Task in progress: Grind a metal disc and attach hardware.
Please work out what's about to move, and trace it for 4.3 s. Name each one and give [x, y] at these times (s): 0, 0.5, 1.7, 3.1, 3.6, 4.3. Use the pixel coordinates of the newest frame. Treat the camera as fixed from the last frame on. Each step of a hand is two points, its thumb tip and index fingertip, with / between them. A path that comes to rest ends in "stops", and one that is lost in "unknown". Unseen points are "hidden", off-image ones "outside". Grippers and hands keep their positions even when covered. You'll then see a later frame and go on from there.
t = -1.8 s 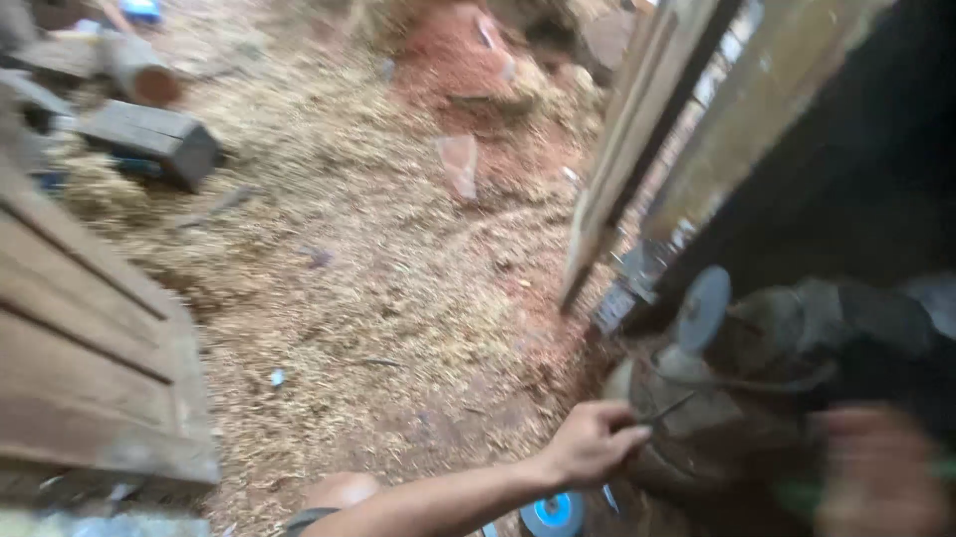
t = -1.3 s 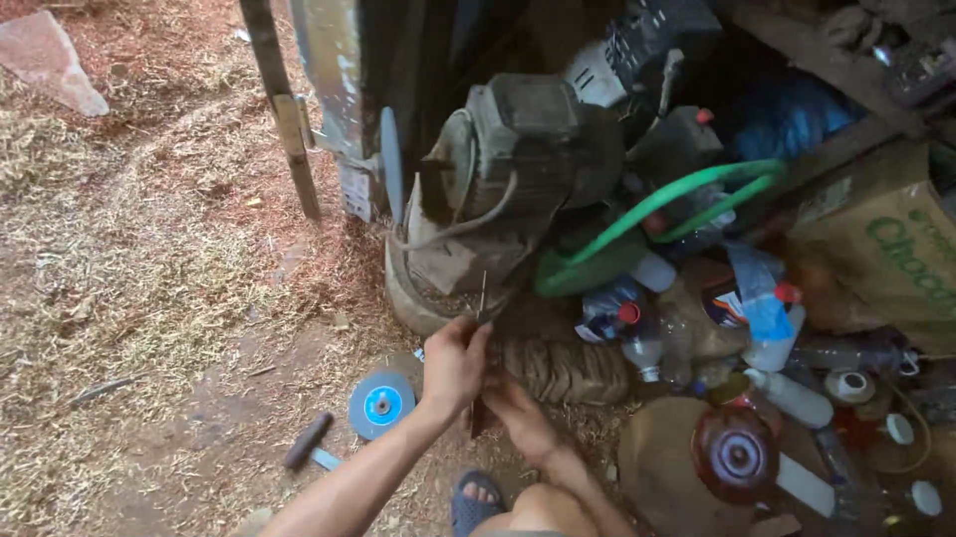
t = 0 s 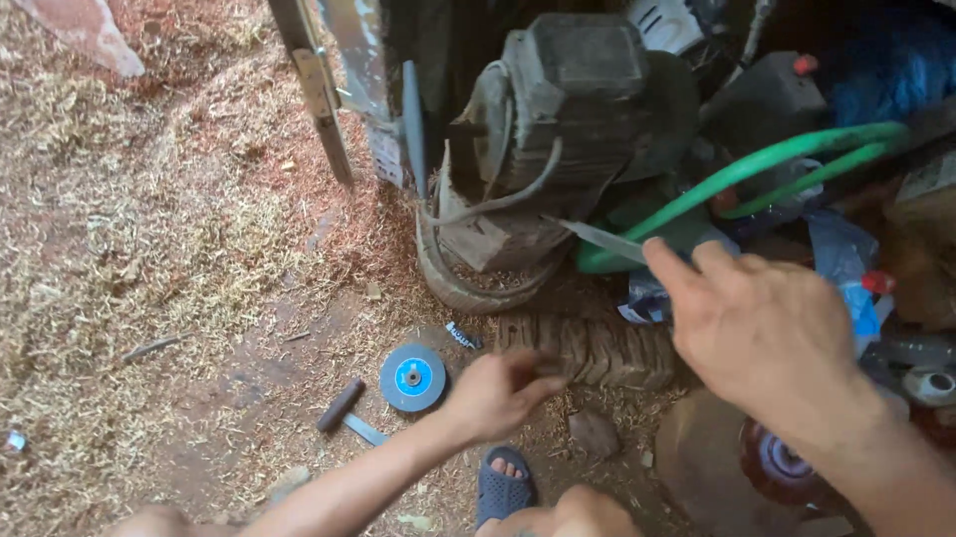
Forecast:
flat metal file: [609, 242] [594, 209] [593, 270] [372, 377] [365, 331] [360, 307]
left hand: [562, 381]/[556, 362] [446, 419]/[443, 399] [429, 428]/[428, 410] [367, 380]/[393, 378] [354, 363]/[379, 360] [348, 332]/[359, 334]
right hand: [683, 297]/[658, 246] [648, 213]/[656, 200] [608, 306]/[603, 292] [551, 192]/[556, 185] outside/[585, 35] [607, 3]/[621, 32]

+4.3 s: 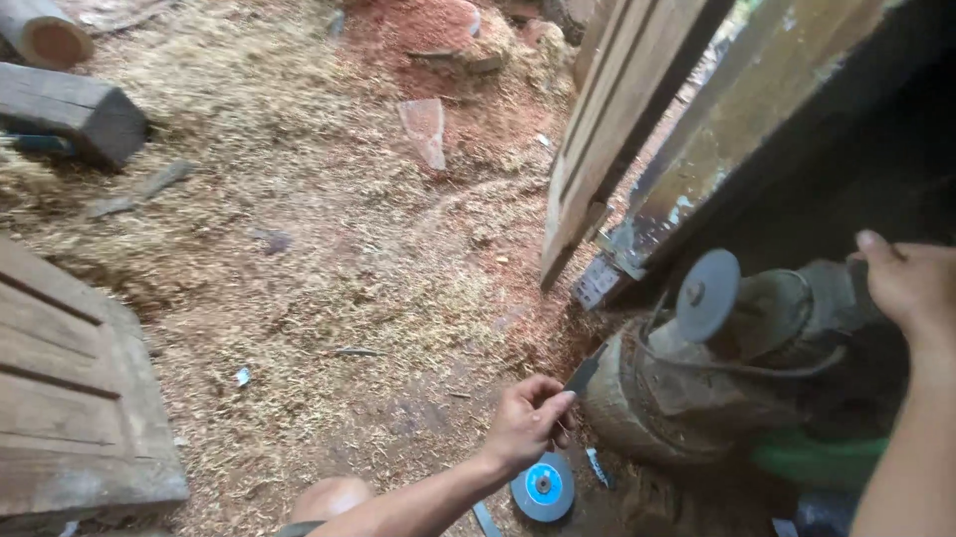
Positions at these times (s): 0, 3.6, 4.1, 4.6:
flat metal file: [578, 379] [570, 464] stops
flat steel wrench: [487, 521] hidden [474, 363] [529, 365]
left hand: [570, 394]/[571, 400] [510, 492]/[504, 501] [491, 363]/[466, 364] [533, 354]/[512, 369]

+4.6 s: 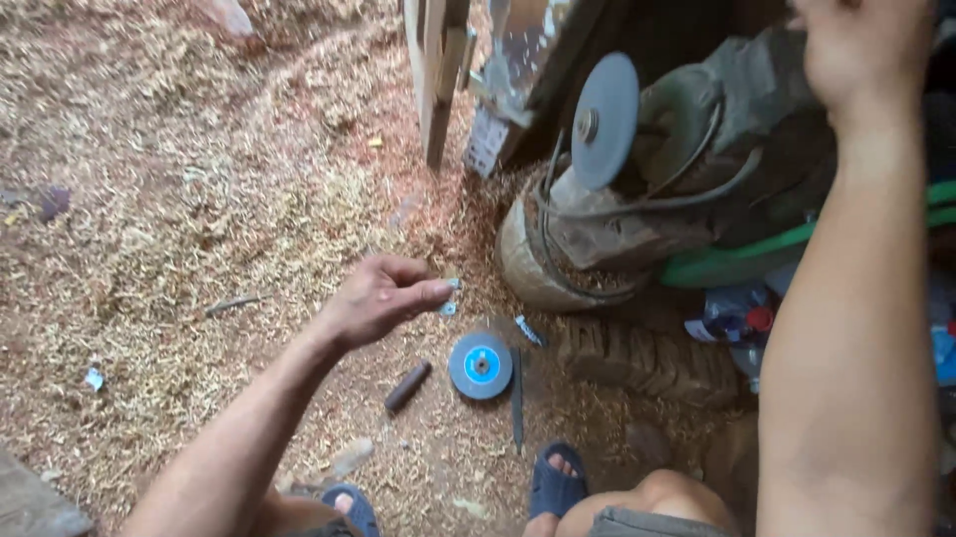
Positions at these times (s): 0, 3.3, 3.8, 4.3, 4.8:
flat steel wrench: [448, 295] hidden hidden [442, 420] [377, 383]

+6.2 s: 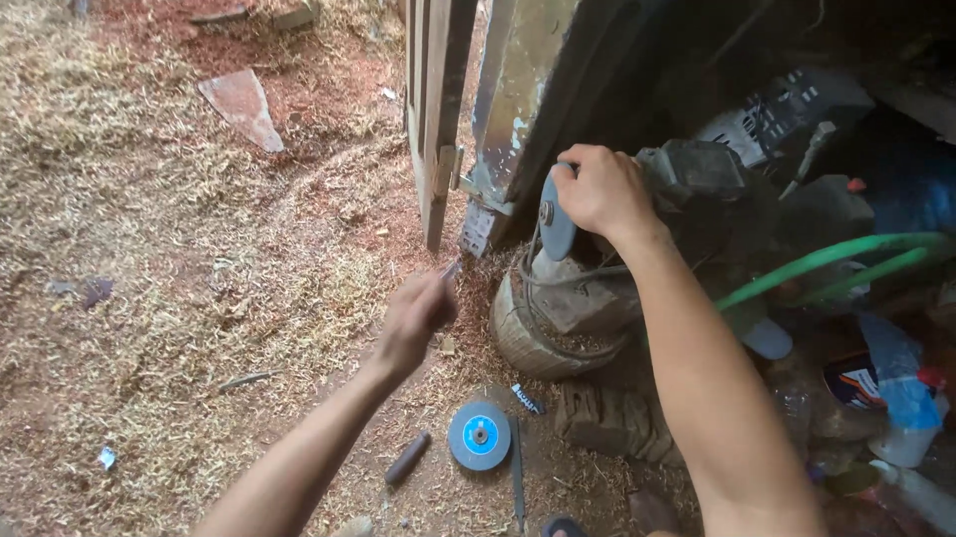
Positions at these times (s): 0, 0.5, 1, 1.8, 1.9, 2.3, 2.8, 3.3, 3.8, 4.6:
flat steel wrench: [447, 274] [531, 222] [532, 216] [546, 210] [543, 213] [539, 209] stops
thin worn grey grinding disc: [556, 213] [556, 213] [556, 213] [581, 202] [577, 204] [565, 184] [555, 197] stops
left hand: [439, 283]/[441, 317] [532, 227]/[535, 249] [533, 224]/[539, 246] [561, 218]/[557, 235] [558, 219]/[550, 242] [558, 205]/[562, 243] [539, 216]/[551, 242] [533, 221]/[541, 252] [531, 222]/[541, 251] [526, 221]/[532, 248]
right hand: [559, 168]/[562, 159] [557, 168]/[569, 152] [556, 161]/[561, 165] [585, 165]/[589, 157] [584, 166]/[587, 156] [580, 184]/[582, 165] [615, 175]/[600, 136] [594, 205]/[601, 202] [594, 197]/[599, 194] [592, 199]/[592, 197]

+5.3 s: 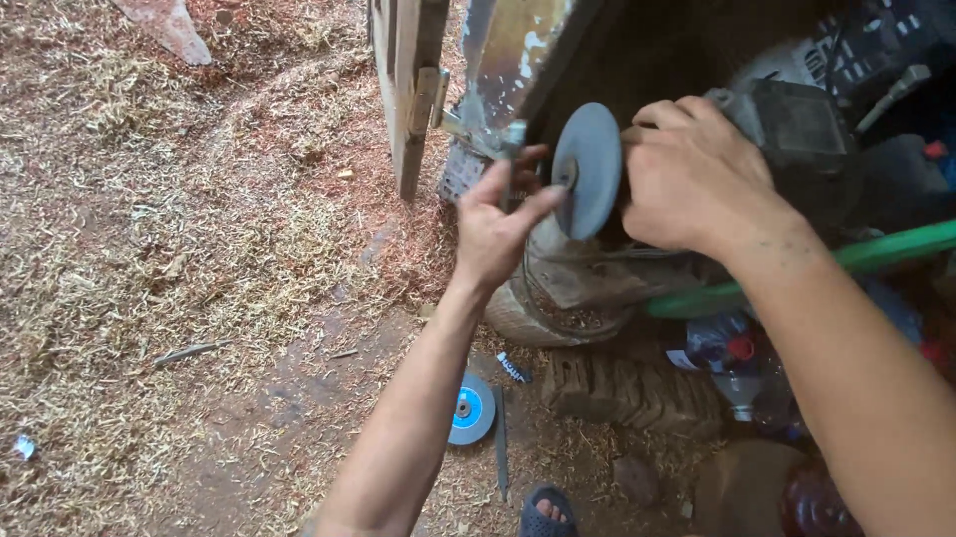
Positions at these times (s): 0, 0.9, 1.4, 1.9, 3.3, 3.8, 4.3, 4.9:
flat steel wrench: [511, 155] [471, 187] [408, 345] [398, 354] stops
thin worn grey grinding disc: [586, 170] [586, 170] [586, 170] [602, 162] [370, 341] [336, 410] stops
thick grinding wheel with blue label: [468, 407] [468, 407] [468, 407] [468, 407] [468, 407] [468, 407] [482, 389] [460, 352]
small metal nut: [565, 173] [501, 193] [444, 284] [411, 337] stops
rusty metal flanged spacer: hidden hidden hidden hidden [454, 355] [552, 376] [537, 370] [502, 357]
left hand: [550, 188]/[539, 152] [502, 211]/[498, 188] [412, 357]/[406, 333] [620, 206]/[575, 83] [398, 342]/[364, 325] [468, 417]/[469, 368] [494, 428]/[485, 365] [418, 358]/[455, 324]

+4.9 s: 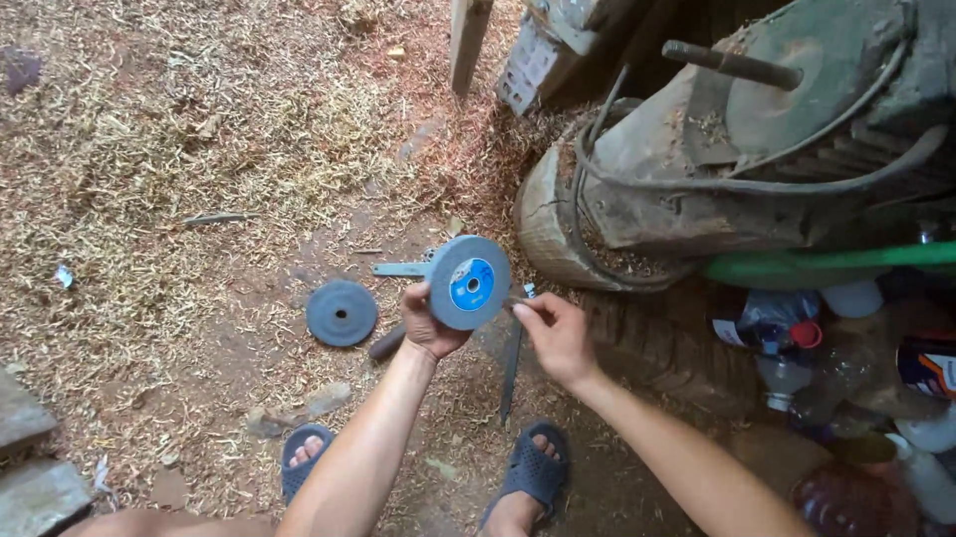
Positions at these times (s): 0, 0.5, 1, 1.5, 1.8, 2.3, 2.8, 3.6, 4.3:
thick grinding wheel with blue label: [471, 283] [469, 287] [447, 290] [485, 265] [502, 269] [517, 270] [526, 322] [531, 330] [630, 106]
rusty metal flanged spacer: [517, 301] [489, 285] hidden hidden hidden hidden hidden hidden [844, 31]
left hand: [427, 284]/[473, 257] [446, 301]/[489, 275] [455, 297]/[492, 253] [489, 270]/[483, 221] [512, 267]/[495, 240] [513, 273]/[496, 260] [469, 282]/[472, 278] [487, 296]/[503, 274] [560, 74]/[604, 51]
right hand: [520, 309]/[518, 311] [489, 305]/[493, 289] [499, 302]/[490, 275] [528, 261]/[511, 239] [538, 280]/[552, 224] [542, 272]/[550, 234] [545, 325]/[541, 280] [564, 352]/[555, 282] [796, 50]/outside

